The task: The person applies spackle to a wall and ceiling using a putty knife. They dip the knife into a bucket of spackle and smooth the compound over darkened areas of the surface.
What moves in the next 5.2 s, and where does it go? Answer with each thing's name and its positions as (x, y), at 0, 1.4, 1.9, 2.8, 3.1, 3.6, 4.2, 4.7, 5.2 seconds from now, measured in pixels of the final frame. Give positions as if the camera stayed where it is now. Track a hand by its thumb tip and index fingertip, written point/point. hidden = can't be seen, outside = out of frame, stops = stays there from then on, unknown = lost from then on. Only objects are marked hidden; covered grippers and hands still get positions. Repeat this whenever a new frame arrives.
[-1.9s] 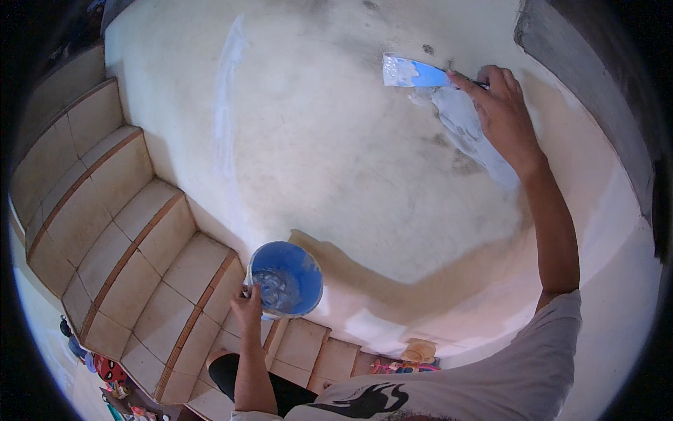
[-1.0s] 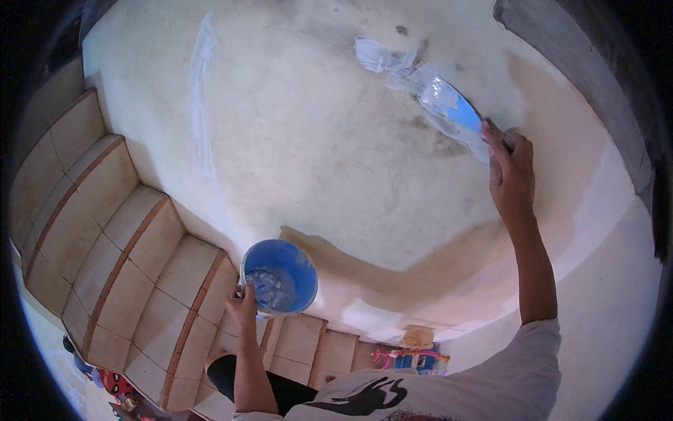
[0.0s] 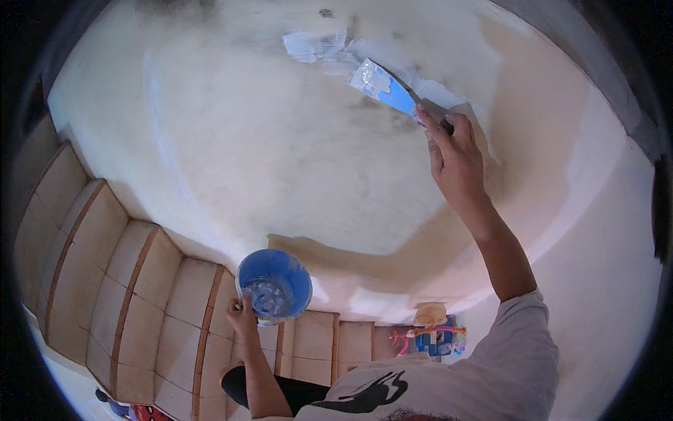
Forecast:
blue putty knife: (400, 99) (422, 126) (475, 153) (466, 151) (394, 125) (426, 118) (389, 111) (370, 69) (362, 72)
right hand: (434, 142)/(421, 112) (451, 171)/(446, 141) (490, 186)/(488, 166) (474, 183)/(475, 163) (426, 164)/(415, 137) (459, 153)/(449, 130) (429, 145)/(412, 117) (415, 102)/(396, 76) (408, 107)/(388, 80)

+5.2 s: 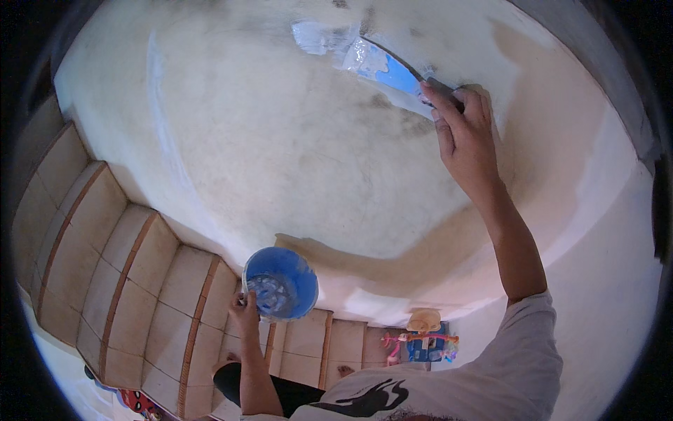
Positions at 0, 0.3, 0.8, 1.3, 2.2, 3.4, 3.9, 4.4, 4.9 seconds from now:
blue putty knife: (400, 76) (451, 102) (408, 89) (401, 161) (288, 295) (318, 260) (436, 138) (411, 78) (412, 75)
left hand: (250, 291)/(249, 299) (251, 289)/(250, 296) (251, 290)/(250, 297) (251, 291)/(249, 296) (258, 300)/(256, 306) (238, 294)/(239, 299) stops
right hand: (441, 118)/(427, 88) (477, 141)/(470, 112) (453, 125)/(432, 96) (439, 201)/(423, 174) (303, 300)/(304, 299) (351, 259)/(342, 268) (451, 179)/(452, 156) (440, 121)/(432, 95) (444, 116)/(434, 90)

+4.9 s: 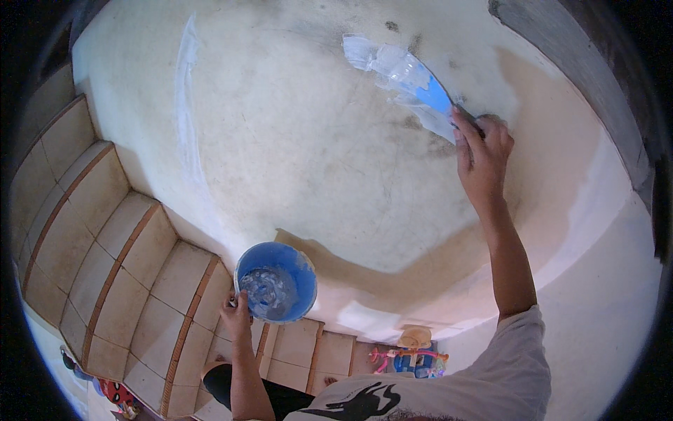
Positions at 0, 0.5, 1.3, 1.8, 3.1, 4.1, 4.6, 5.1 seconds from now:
blue putty knife: (434, 96) (410, 77) (437, 113) (474, 145) (386, 61) (381, 47) (357, 30) (358, 28)
right hand: (459, 137)/(453, 111) (443, 119)/(433, 94) (455, 153)/(455, 129) (481, 184)/(482, 162) (425, 99)/(409, 72) (425, 82)/(406, 55) (390, 25)/(406, 33) (388, 22)/(422, 31)

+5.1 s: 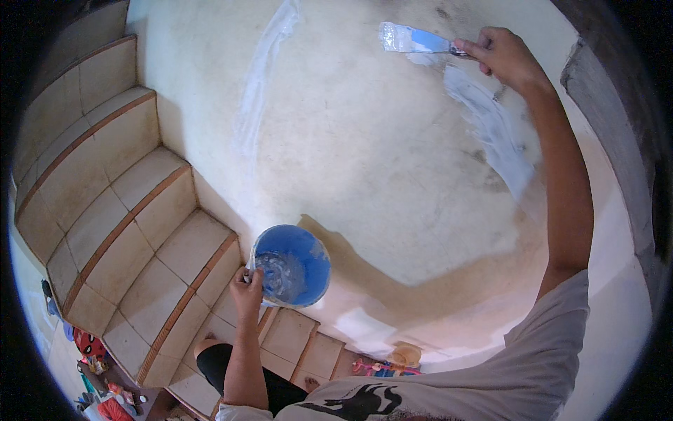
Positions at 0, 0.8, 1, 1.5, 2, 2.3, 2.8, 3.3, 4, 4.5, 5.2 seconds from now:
blue putty knife: (429, 42) (448, 69) (480, 93) (492, 110) (493, 111) (512, 171) (461, 108) (506, 176) (447, 227) (296, 287) (300, 280)
right hand: (457, 44)/(482, 58) (482, 87)/(480, 83) (512, 116)/(506, 110) (518, 140)/(514, 129) (514, 155)/(512, 140) (521, 215)/(522, 199) (485, 150)/(484, 132) (518, 216)/(519, 201) (463, 256)/(462, 241) (308, 289)/(314, 289) (318, 283)/(321, 278)

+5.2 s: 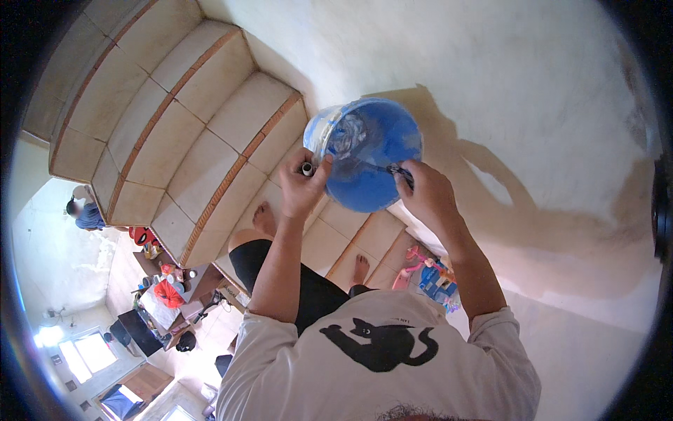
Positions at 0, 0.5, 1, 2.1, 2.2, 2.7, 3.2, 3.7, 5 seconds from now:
blue putty knife: (376, 165) (398, 152) outside hidden hidden hidden hidden hidden hidden
blue spackle bucket: (365, 154) (355, 140) (348, 133) (347, 129) (346, 128) (325, 125) (289, 103) stops
left hand: (328, 156)/(317, 169) (312, 146)/(310, 153) (304, 139)/(300, 152) (306, 137)/(304, 149) (304, 138)/(303, 148) (283, 133)/(286, 143) (254, 118)/(254, 131) stops
right hand: (398, 175)/(403, 168) (421, 185)/(425, 173) (563, 63)/(551, 51) unknown

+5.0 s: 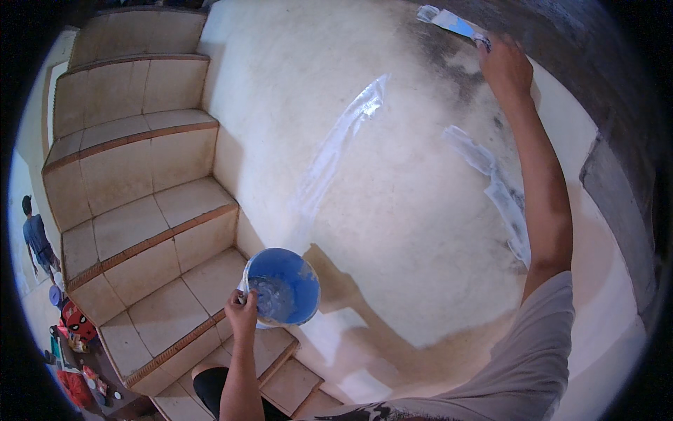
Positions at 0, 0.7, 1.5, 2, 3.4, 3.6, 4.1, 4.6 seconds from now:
blue putty knife: (463, 28) (447, 32) (444, 50) (432, 45) (430, 44) (452, 24) (424, 25) (418, 24)
right hand: (482, 43)/(488, 34) (467, 47)/(472, 39) (463, 72)/(468, 63) (452, 65)/(456, 58) (452, 50)/(462, 60) (470, 40)/(473, 47) (411, 36)/(405, 47) (395, 43)/(390, 45)

